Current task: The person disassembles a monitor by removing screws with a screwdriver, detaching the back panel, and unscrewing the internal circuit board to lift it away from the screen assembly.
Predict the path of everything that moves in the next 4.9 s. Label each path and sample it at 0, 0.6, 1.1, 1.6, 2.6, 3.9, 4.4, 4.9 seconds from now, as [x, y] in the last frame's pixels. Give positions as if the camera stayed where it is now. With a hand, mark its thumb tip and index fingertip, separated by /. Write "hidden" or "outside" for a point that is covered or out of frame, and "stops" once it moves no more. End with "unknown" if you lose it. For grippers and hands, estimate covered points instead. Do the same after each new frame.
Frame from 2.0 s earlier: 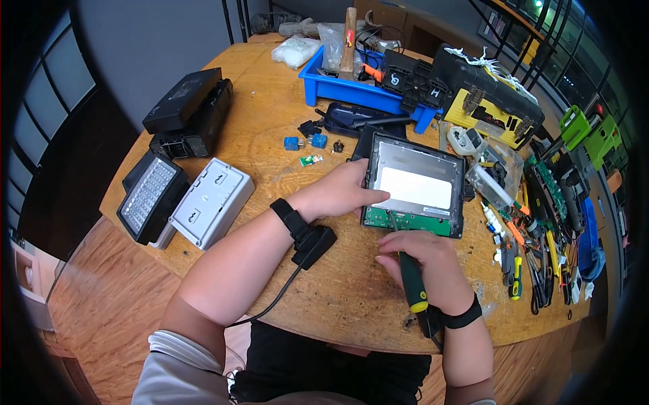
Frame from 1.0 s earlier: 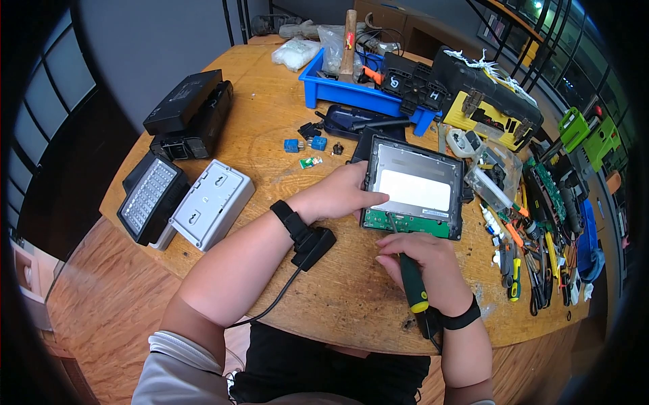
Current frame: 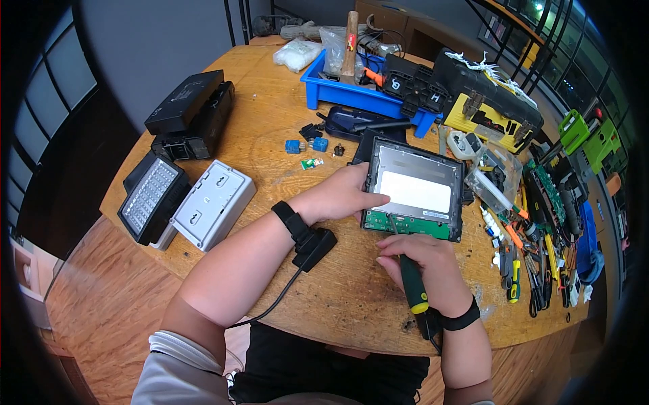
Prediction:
green and yellow screwdriver: [409, 272] [409, 273] [409, 273] [406, 274] [401, 275] [393, 277] stops

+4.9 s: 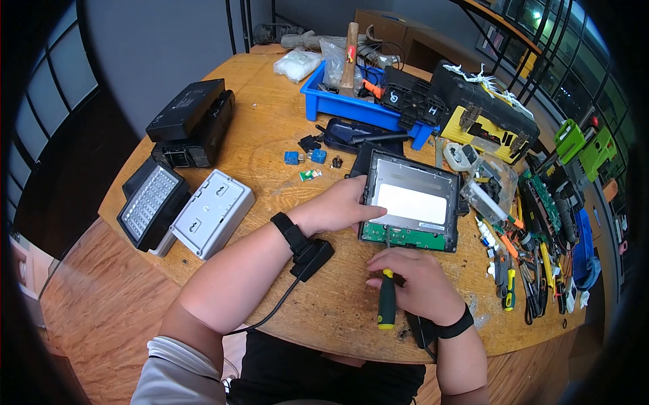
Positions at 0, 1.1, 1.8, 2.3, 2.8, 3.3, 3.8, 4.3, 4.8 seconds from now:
green and yellow screwdriver: [387, 287] [387, 284] [387, 285] [370, 275] [375, 270] [395, 244] [432, 250] [414, 262] [401, 265]
right hand: [373, 282]/[375, 268] [374, 282]/[375, 267] [376, 280]/[375, 268] [378, 282]/[377, 268] [383, 275]/[382, 263] [396, 256]/[398, 241] [409, 247]/[416, 231] [395, 252]/[404, 246] [390, 261]/[397, 254]

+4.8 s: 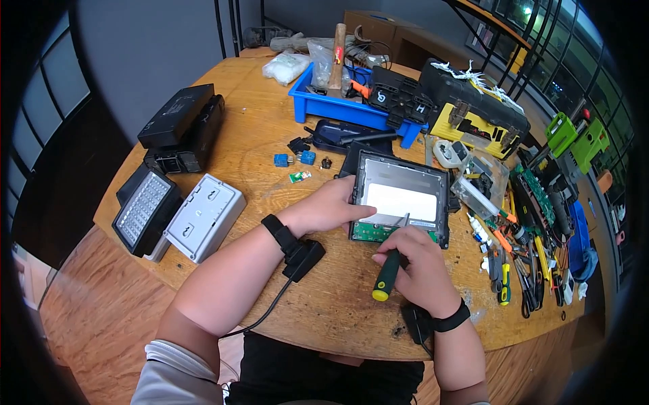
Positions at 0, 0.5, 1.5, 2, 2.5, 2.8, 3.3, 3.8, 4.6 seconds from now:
green and yellow screwdriver: [391, 263] [390, 265] [388, 264] [387, 265] [385, 265] [383, 265] [377, 268] [379, 265] [405, 265]
right hand: [381, 259]/[387, 252] [381, 261]/[386, 253] [390, 263]/[385, 253] [389, 263]/[385, 253] [386, 263]/[384, 253] [389, 264]/[383, 254] [389, 268]/[379, 257] [389, 267]/[382, 255] [374, 269]/[401, 257]

